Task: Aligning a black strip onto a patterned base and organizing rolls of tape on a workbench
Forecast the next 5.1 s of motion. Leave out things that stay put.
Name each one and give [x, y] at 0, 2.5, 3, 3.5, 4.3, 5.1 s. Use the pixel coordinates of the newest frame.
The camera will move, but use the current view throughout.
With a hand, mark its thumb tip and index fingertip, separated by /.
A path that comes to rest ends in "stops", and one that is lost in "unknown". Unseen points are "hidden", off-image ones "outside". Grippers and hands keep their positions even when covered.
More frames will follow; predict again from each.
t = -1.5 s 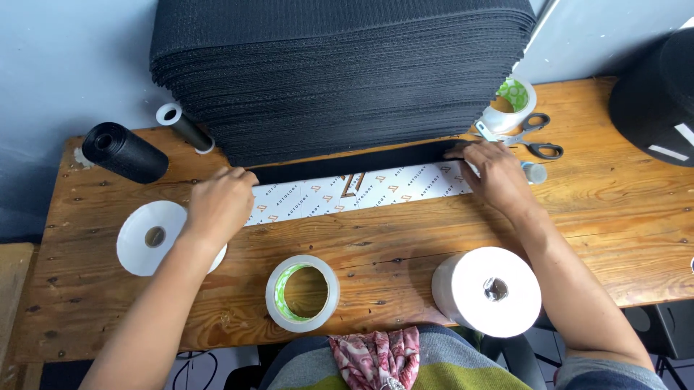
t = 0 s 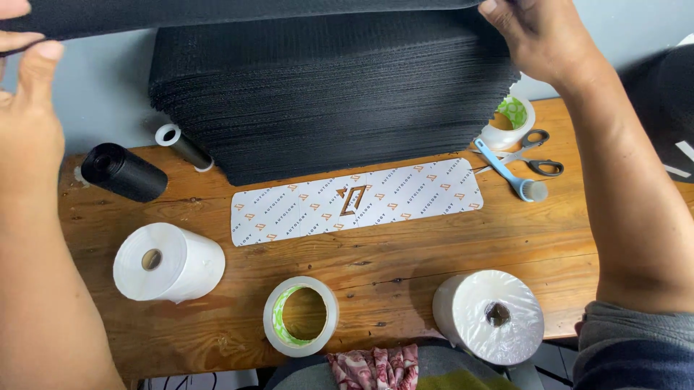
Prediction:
black fabric strip: [260, 10] [333, 31] [332, 31] [328, 22] [333, 35] [330, 39]
left hand: [43, 42]/[24, 16] [177, 56]/[81, 9] [164, 60]/[105, 9] [145, 47]/[151, 40] [169, 63]/[172, 67] [285, 64]/[294, 22]

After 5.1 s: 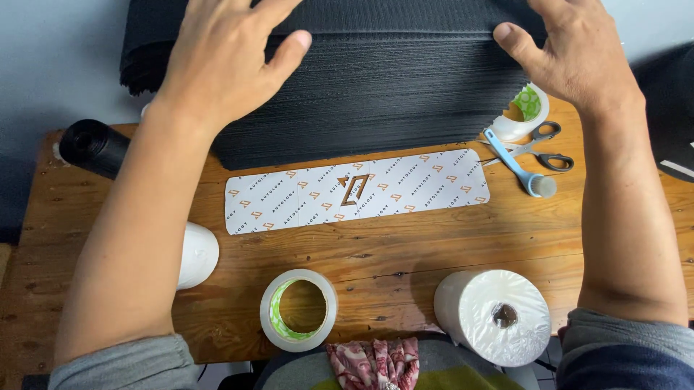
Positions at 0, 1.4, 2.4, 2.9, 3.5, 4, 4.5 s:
plastic-wrapped white roll: [493, 315] [483, 302] [479, 216] [487, 135] outside stops
left hand: [292, 40]/outside [323, 53]/[326, 2] [327, 54]/[322, 4] [325, 54]/[323, 5] [328, 55]/outside [268, 61]/[240, 1] [262, 62]/[227, 5]
right hand: [503, 26]/[535, 24] [500, 300]/[468, 259] [485, 269]/[513, 196] unknown

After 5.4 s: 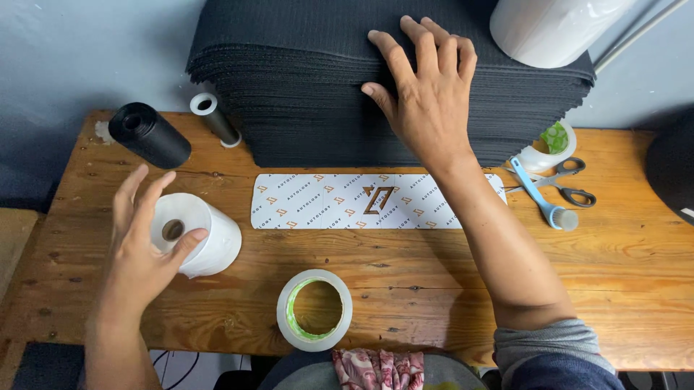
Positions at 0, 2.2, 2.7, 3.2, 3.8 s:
plastic-wrapped white roll: [553, 25] [553, 25] hidden hidden [557, 41]
white tape roll: [193, 234] [245, 21] [248, 23] [252, 19] [255, 24]
left hand: [202, 231]/[170, 175] [277, 43]/outside [275, 49]/outside [253, 33]/outside [257, 41]/outside
right hand: [354, 84]/[378, 32] [523, 36]/[618, 1] unknown

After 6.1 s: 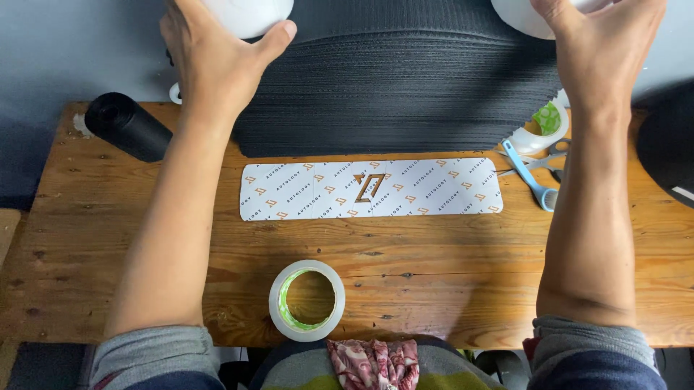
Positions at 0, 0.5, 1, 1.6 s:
white tape roll: [245, 12] [248, 21] [236, 27] [247, 22]
left hand: [286, 30]/outside [287, 29]/outside [249, 25]/outside [270, 35]/outside

